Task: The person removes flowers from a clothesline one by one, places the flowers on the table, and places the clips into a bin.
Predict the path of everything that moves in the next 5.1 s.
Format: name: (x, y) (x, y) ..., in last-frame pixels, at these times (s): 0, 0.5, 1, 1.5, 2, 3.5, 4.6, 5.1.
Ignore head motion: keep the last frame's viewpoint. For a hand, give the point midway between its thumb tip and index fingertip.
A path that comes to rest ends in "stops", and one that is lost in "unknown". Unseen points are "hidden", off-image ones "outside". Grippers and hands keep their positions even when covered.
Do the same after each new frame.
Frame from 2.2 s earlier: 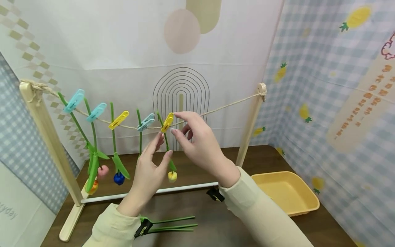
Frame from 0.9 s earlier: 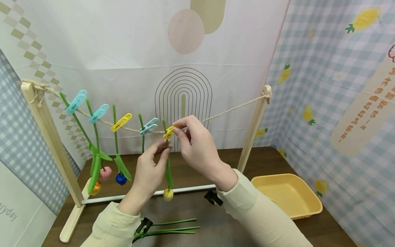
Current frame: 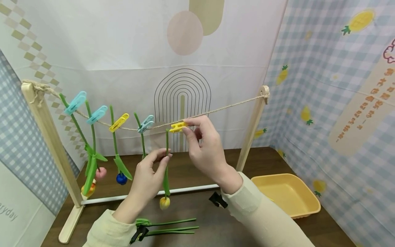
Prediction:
yellow tulip: (166, 177) (162, 169) (161, 184) (137, 213) (126, 227) (121, 229) (112, 230) (112, 230)
yellow clothespin: (177, 127) (192, 141) (211, 152) (236, 172) (260, 184) (263, 196) hidden hidden
left hand: (171, 154) (169, 165) (174, 184) (168, 204) (165, 221) (166, 229) (167, 221) (165, 203)
right hand: (185, 126) (197, 140) (214, 150) (238, 170) (260, 181) (265, 187) (243, 180) (227, 173)

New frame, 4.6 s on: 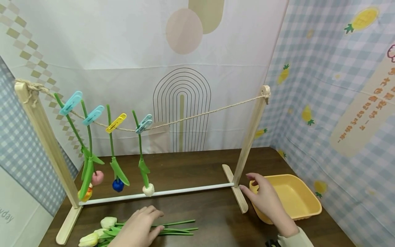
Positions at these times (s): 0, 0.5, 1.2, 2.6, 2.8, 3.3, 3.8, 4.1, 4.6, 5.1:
white tulip: (141, 155) (141, 155) (141, 155) (141, 155) (146, 156) (144, 160) (144, 164) (143, 164) (145, 166) (140, 166)
grey-blue clothespin: (144, 123) (144, 123) (144, 123) (144, 123) (144, 123) (143, 129) (144, 136) (145, 137) (147, 137) (156, 133)
left hand: (166, 223) (164, 205) (151, 171) (147, 149) (146, 149) (145, 151) (147, 152) (146, 152) (148, 155) (146, 159)
right hand: (244, 181) (227, 174) (199, 163) (155, 128) (150, 127) (148, 130) (148, 136) (150, 139) (153, 139) (164, 137)

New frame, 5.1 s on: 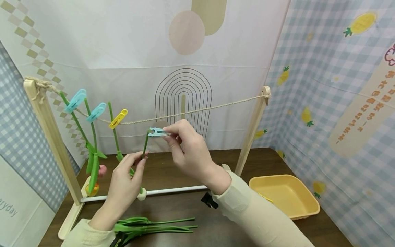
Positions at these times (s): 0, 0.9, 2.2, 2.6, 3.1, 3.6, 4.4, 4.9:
white tulip: (143, 163) (152, 176) (138, 211) (128, 215) (128, 216) (128, 215) (127, 211) (122, 215)
grey-blue clothespin: (158, 132) (188, 139) (216, 169) (229, 176) (250, 180) (266, 182) (263, 187) (268, 191)
left hand: (148, 157) (158, 177) (163, 214) (160, 219) (156, 224) (155, 225) (157, 222) (161, 218)
right hand: (166, 134) (194, 141) (220, 170) (233, 177) (253, 181) (268, 184) (267, 187) (259, 182)

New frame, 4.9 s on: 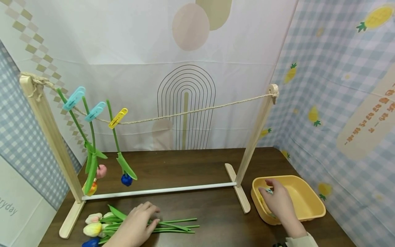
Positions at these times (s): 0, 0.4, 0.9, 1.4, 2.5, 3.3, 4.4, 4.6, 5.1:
blue tulip: (118, 148) (118, 148) (118, 148) (118, 148) (120, 151) (117, 151) (121, 155) (120, 156) (120, 165)
yellow clothespin: (118, 118) (118, 118) (118, 118) (118, 118) (118, 118) (117, 126) (114, 124) (118, 126) (147, 144)
left hand: (163, 218) (162, 213) (156, 198) (135, 169) (119, 142) (117, 144) (123, 149) (122, 151) (122, 160)
right hand: (263, 183) (250, 176) (225, 167) (188, 156) (129, 121) (120, 125) (124, 128) (129, 129) (153, 146)

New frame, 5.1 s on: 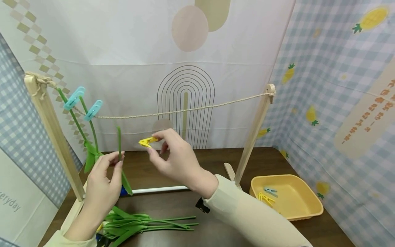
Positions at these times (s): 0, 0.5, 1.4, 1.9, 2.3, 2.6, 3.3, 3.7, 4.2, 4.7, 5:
blue tulip: (121, 163) (125, 180) (131, 207) (130, 213) (130, 217) (132, 218) (131, 221) stops
yellow clothespin: (147, 142) (179, 151) (232, 174) (268, 185) (284, 197) (286, 200) (283, 211) stops
left hand: (123, 158) (136, 177) (152, 203) (157, 212) (158, 222) (158, 228) (159, 229) (163, 227) (156, 205) (118, 157) (106, 142)
right hand: (154, 144) (186, 155) (237, 177) (272, 189) (286, 196) (287, 198) (285, 194) (273, 188) (231, 173) (170, 151) (133, 130)

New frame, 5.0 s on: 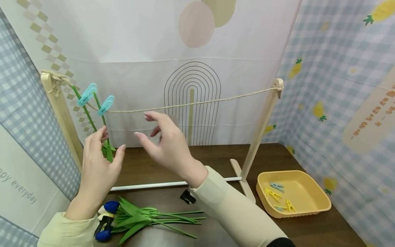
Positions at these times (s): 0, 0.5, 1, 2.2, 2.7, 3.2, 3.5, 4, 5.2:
orange tulip: (107, 141) (108, 138) (104, 139) (117, 154) (133, 171) (143, 179) (145, 186) (145, 196) (144, 208)
light blue clothespin: (106, 105) (106, 105) (102, 109) (141, 131) (178, 149) (201, 158) (213, 162) (234, 170) (277, 182)
left hand: (116, 137) (111, 132) (108, 135) (119, 154) (137, 166) (155, 174) (162, 182) (163, 202) (165, 215)
right hand: (143, 126) (115, 107) (104, 109) (147, 130) (180, 150) (204, 156) (217, 161) (237, 168) (279, 182)

